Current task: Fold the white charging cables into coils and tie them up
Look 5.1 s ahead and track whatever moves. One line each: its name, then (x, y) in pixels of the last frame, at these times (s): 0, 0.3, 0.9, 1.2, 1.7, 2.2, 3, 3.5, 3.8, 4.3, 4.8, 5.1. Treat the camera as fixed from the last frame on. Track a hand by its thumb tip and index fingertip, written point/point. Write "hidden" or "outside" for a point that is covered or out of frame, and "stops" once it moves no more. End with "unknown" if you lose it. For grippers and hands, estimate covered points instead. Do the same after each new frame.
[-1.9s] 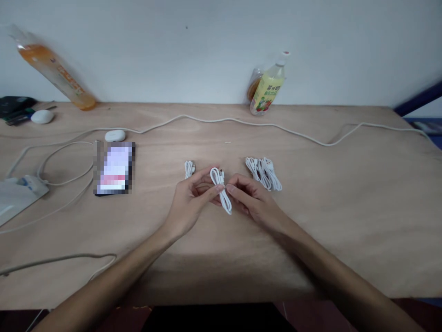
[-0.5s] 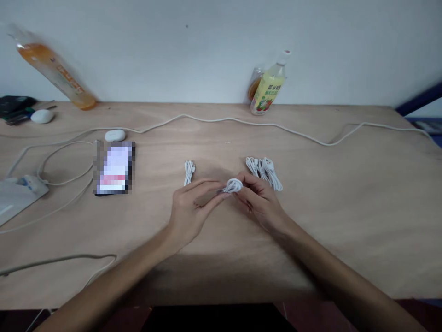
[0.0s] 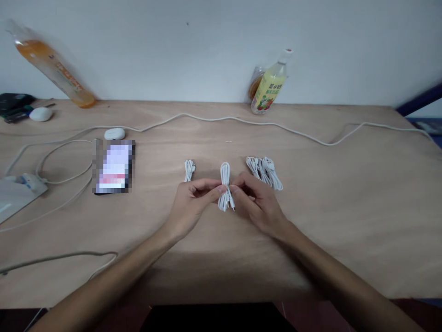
coiled white charging cable: (226, 187) (226, 189) (230, 189) (232, 194) (227, 188) (224, 187) (224, 187) (227, 192) (229, 196) (229, 192) (227, 196) (232, 184)
left hand: (228, 187)/(230, 188) (229, 186)/(231, 189) (220, 191)/(230, 179) (222, 196)/(235, 186) (230, 194)/(226, 191) (229, 188)/(221, 196) (227, 188)/(224, 193) (230, 194)/(229, 194) (232, 196)/(233, 195) (233, 189)/(237, 182) (231, 191)/(236, 178) (229, 187)/(231, 185)
right hand: (230, 187)/(233, 198) (233, 189)/(231, 200) (232, 181)/(238, 198) (229, 181)/(236, 198) (228, 185)/(235, 199) (233, 184)/(232, 196) (228, 182)/(232, 186) (228, 186)/(235, 192) (227, 196)/(234, 192) (233, 179)/(237, 186) (235, 174)/(230, 187) (242, 165)/(244, 182)

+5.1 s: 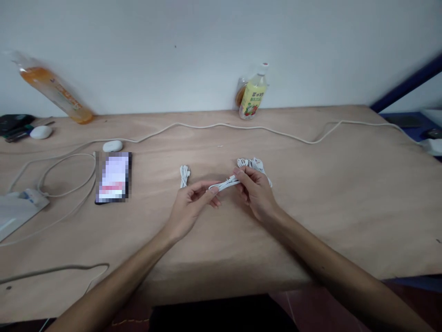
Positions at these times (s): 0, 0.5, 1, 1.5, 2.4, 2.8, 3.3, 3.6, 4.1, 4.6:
coiled white charging cable: (224, 184) (215, 190) (216, 199) (221, 196) (219, 187) (218, 188) (252, 167) stops
left hand: (221, 188)/(224, 185) (209, 175)/(209, 182) (212, 180)/(213, 178) (215, 186)/(218, 178) (213, 184)/(210, 180) (213, 185)/(209, 168) (218, 193)/(217, 175) (218, 193)/(218, 178) (217, 193)/(217, 178) (205, 184)/(208, 178)
right hand: (230, 166)/(236, 182) (216, 184)/(221, 195) (212, 200)/(214, 202) (212, 203)/(217, 201) (216, 194)/(226, 190) (214, 194)/(220, 193) (249, 169)/(253, 173) (250, 168)/(253, 170) (250, 170)/(252, 170) (246, 168)/(246, 169)

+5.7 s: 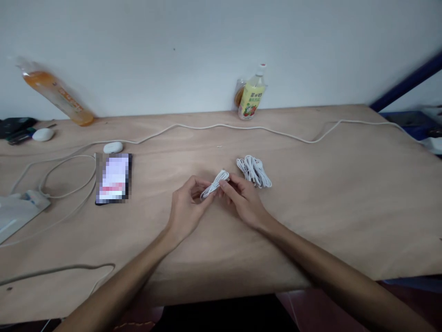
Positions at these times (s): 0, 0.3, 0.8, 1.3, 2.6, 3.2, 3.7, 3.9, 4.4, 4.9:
left hand: (219, 190)/(211, 189) (216, 184)/(213, 188) (218, 188)/(221, 181) (217, 187)/(219, 187) (217, 190)/(215, 183) (219, 189)/(220, 184) (217, 189)/(216, 180) (216, 188)/(211, 176) (215, 185)/(208, 178) (214, 183)/(210, 181)
right hand: (217, 180)/(219, 192) (218, 181)/(224, 191) (221, 187)/(219, 179) (219, 189)/(216, 191) (218, 191)/(221, 195) (218, 189)/(221, 198) (216, 191)/(221, 202) (217, 188)/(218, 199) (218, 191)/(218, 190) (221, 189)/(218, 194)

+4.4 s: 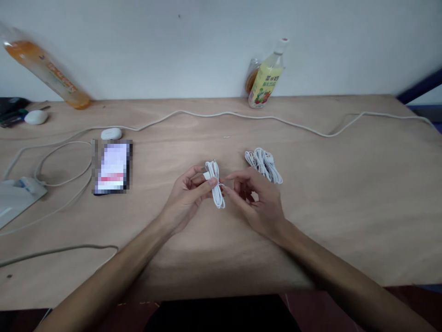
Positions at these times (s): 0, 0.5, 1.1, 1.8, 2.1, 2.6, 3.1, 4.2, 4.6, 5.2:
coiled white charging cable: (215, 184) (217, 186) (218, 185) (206, 181) (207, 186) (214, 186) stops
white twist tie: (222, 184) (223, 185) (222, 185) (208, 205) (217, 191) (222, 192) stops
left hand: (222, 180)/(214, 171) (221, 178)/(216, 175) (223, 183)/(213, 180) (218, 172)/(200, 181) (222, 186)/(207, 182) (224, 186)/(223, 195) (226, 187)/(222, 195) stops
right hand: (225, 187)/(225, 185) (227, 184)/(224, 190) (227, 186)/(223, 192) (216, 202)/(213, 208) (223, 186)/(226, 192) (225, 186)/(225, 192) (224, 185)/(224, 192) (223, 186)/(223, 191) (225, 186)/(224, 195) (222, 188)/(222, 190)

